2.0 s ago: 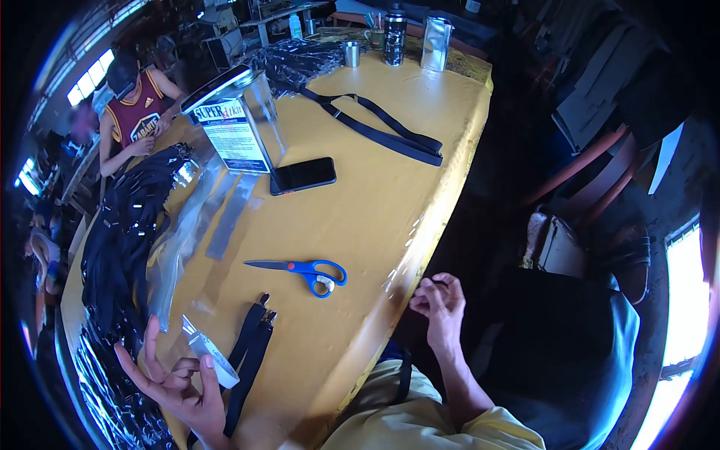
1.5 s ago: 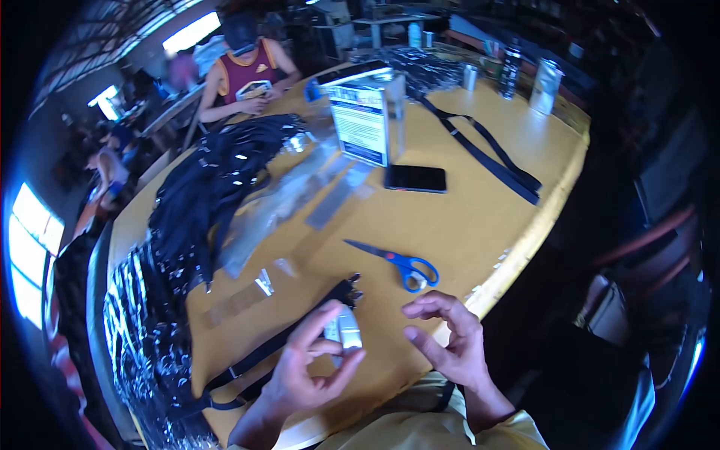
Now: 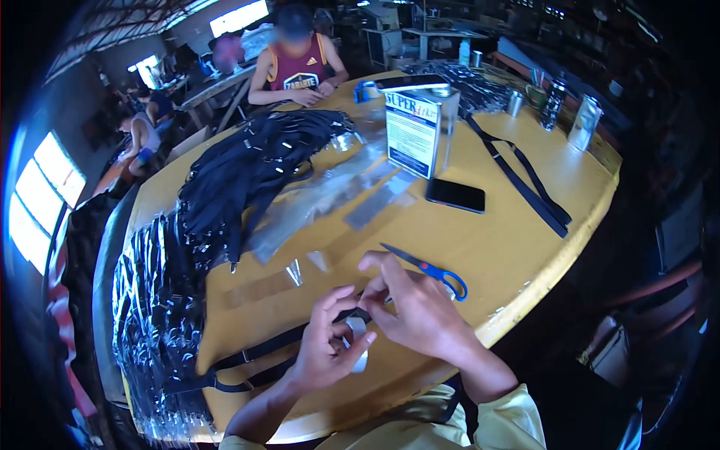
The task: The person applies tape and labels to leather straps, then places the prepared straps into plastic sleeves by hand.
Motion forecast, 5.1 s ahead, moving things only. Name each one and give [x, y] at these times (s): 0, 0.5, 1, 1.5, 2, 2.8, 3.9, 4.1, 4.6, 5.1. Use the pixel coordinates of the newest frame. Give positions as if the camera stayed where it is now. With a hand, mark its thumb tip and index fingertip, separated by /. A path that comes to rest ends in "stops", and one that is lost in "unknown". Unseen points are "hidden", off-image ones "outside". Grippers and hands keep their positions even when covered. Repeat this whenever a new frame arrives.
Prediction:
blue-handled scissors: [430, 269] [430, 269] [427, 265] [448, 282] [428, 288] [426, 264] [432, 267] stops
roll of clear tape: [356, 343] [350, 340] [339, 325] [326, 324] [324, 323] [322, 320] [330, 300] [328, 303] [326, 308] [329, 311]
left hand: [372, 338]/[346, 284] [356, 333]/[321, 271] [342, 330]/[299, 256] [336, 331]/[292, 252] unknown
right hand: [372, 302]/[368, 264] [394, 274]/[404, 244] [448, 282]/[441, 262] [477, 307]/[454, 275] [460, 311]/[431, 281] [454, 278]/[455, 271] [418, 311]/[443, 281] [473, 335]/[496, 323] [488, 323]/[504, 322] [499, 328]/[504, 331]

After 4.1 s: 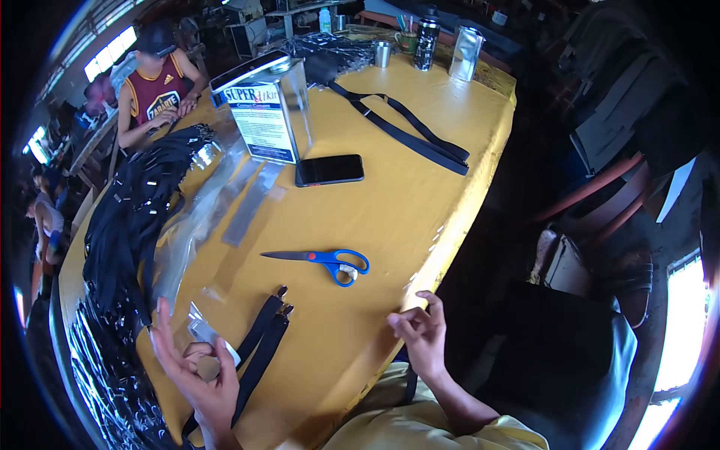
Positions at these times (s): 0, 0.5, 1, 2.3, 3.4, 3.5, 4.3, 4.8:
roll of clear tape: [216, 350] [218, 355] [220, 359] [272, 367] [265, 364] [267, 365] [274, 372] [241, 379]
left hand: [210, 344]/[147, 322] [204, 340]/[136, 321] [205, 342]/[134, 325] [283, 372]/[210, 312] [269, 352]/[219, 304] [269, 353]/[221, 305] [274, 362]/[211, 305] [247, 372]/[164, 317]
right hand: [392, 317]/[414, 294] [406, 296]/[426, 287] [422, 296]/[429, 295] [286, 363]/[254, 346] [262, 341]/[230, 290] [264, 343]/[228, 294] [264, 278]/[265, 231] [344, 272]/[329, 252]

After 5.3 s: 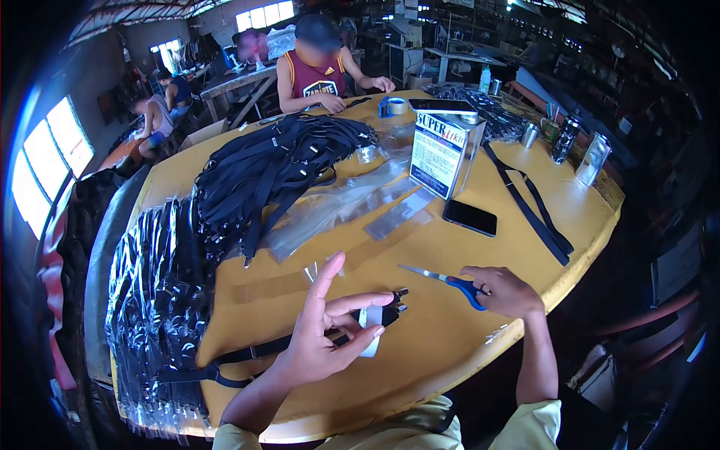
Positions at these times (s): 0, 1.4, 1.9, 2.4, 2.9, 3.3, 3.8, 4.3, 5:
blue-handled scissors: [453, 282] [454, 313] [448, 311] [447, 310] [452, 280] [441, 282] stops
roll of clear tape: [369, 333] [366, 333] [368, 336] [369, 336] [360, 337] [367, 332] [366, 322] [333, 315] [334, 315]
left hand: [374, 331]/[333, 251] [376, 334]/[334, 249] [375, 332]/[330, 245] [375, 331]/[330, 245] [369, 327]/[319, 242] [379, 338]/[343, 259] [386, 330]/[360, 268] [353, 299]/[288, 233] [351, 295]/[295, 230]
right hand: [479, 295]/[462, 274] [482, 337]/[459, 302] [482, 323]/[453, 301] [479, 324]/[455, 298] [472, 304]/[468, 287] [435, 290]/[439, 271] [406, 305]/[425, 278] [482, 355]/[497, 353] [485, 342]/[496, 348]

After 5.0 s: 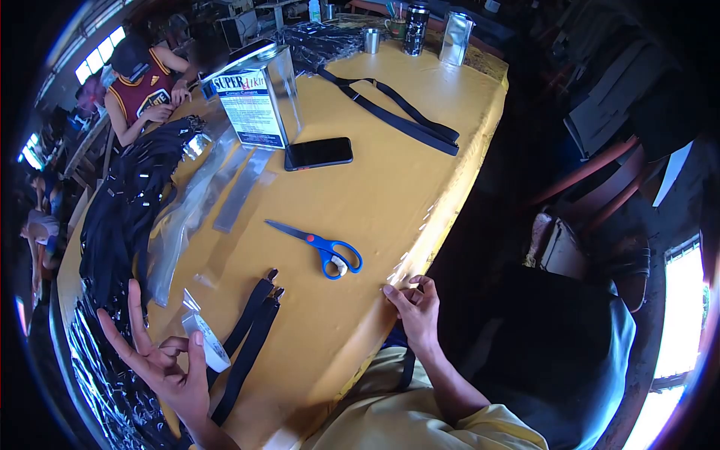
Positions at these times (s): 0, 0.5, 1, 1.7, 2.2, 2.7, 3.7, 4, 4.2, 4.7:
blue-handled scissors: [319, 243] [319, 243] [319, 243] [316, 232] [398, 154] [355, 130] [365, 132] stops
roll of clear tape: [207, 345] [211, 349] [274, 280] [305, 164] [320, 122] stops
left hand: [188, 331]/[101, 308] [194, 343]/[99, 319] [300, 295]/[275, 244] [346, 121]/[356, 73] [339, 93]/[324, 60] [135, 317]/[100, 279] [123, 422]/[115, 415] [205, 386]/[191, 377] [202, 385]/[182, 368] [199, 388]/[184, 375]
right hand: [390, 284]/[410, 282] [442, 280]/[448, 279] [432, 278]/[439, 277] [332, 239]/[330, 216] [405, 159]/[409, 148] [357, 133]/[365, 119] unknown

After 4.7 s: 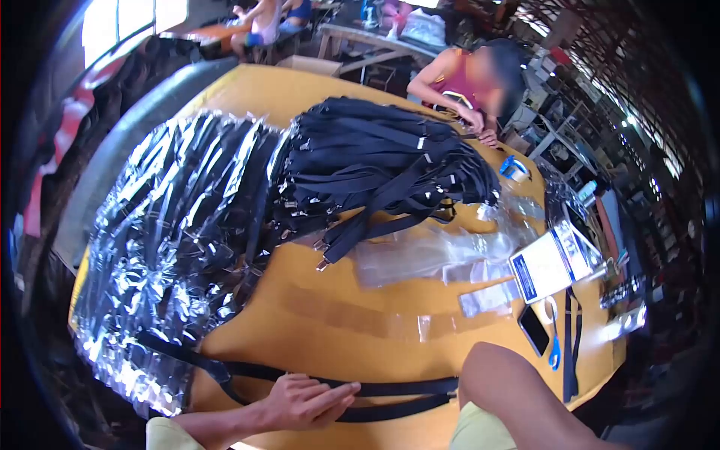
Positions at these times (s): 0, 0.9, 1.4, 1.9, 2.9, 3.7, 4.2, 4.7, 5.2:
black suspender straps with clips: [270, 380] [270, 380] [294, 373] [287, 355] [315, 394] [328, 409] [368, 442] stops
clear plastic sleeve: [394, 324] [394, 324] [394, 324] [394, 324] [394, 324] [394, 324] [377, 312] [413, 373] [401, 387]
left hand: [344, 399]/[355, 386] [443, 324]/[455, 312] [185, 386]/[185, 367] [205, 379]/[200, 367] [166, 362]/[173, 343] [212, 370]/[204, 349] [221, 386]/[207, 363] [321, 442]/[317, 436] [402, 422]/[397, 410]

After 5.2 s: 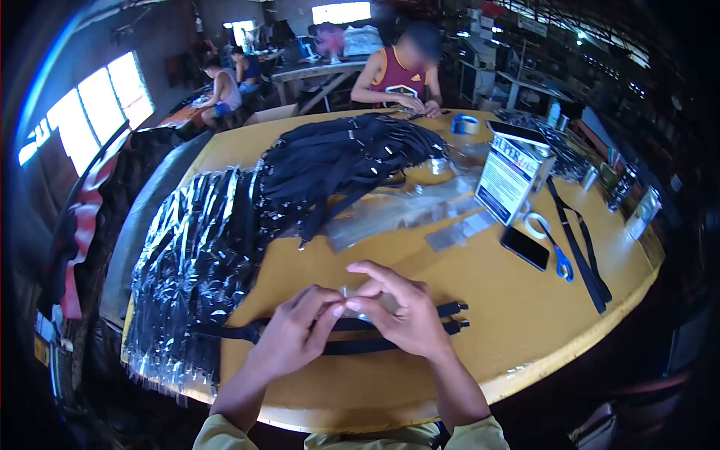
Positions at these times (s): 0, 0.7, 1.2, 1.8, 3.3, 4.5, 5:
black suspender straps with clips: [335, 336] [335, 336] [335, 336] [335, 336] [325, 333] [322, 354] [316, 344]
clear plastic sleeve: [358, 301] [383, 286] [386, 286] [391, 293] [513, 275] [422, 249] [404, 263]
left hand: [339, 312]/[334, 302] [377, 292]/[372, 301] [388, 286]/[382, 293] [391, 280]/[380, 300] [461, 313]/[440, 306] [342, 236]/[342, 228] [355, 246]/[351, 235]
right hand: [354, 302]/[351, 264] [394, 281]/[394, 261] [392, 282]/[391, 266] [400, 276]/[399, 254] [584, 219]/[597, 210] [407, 229]/[402, 192] [385, 243]/[377, 202]

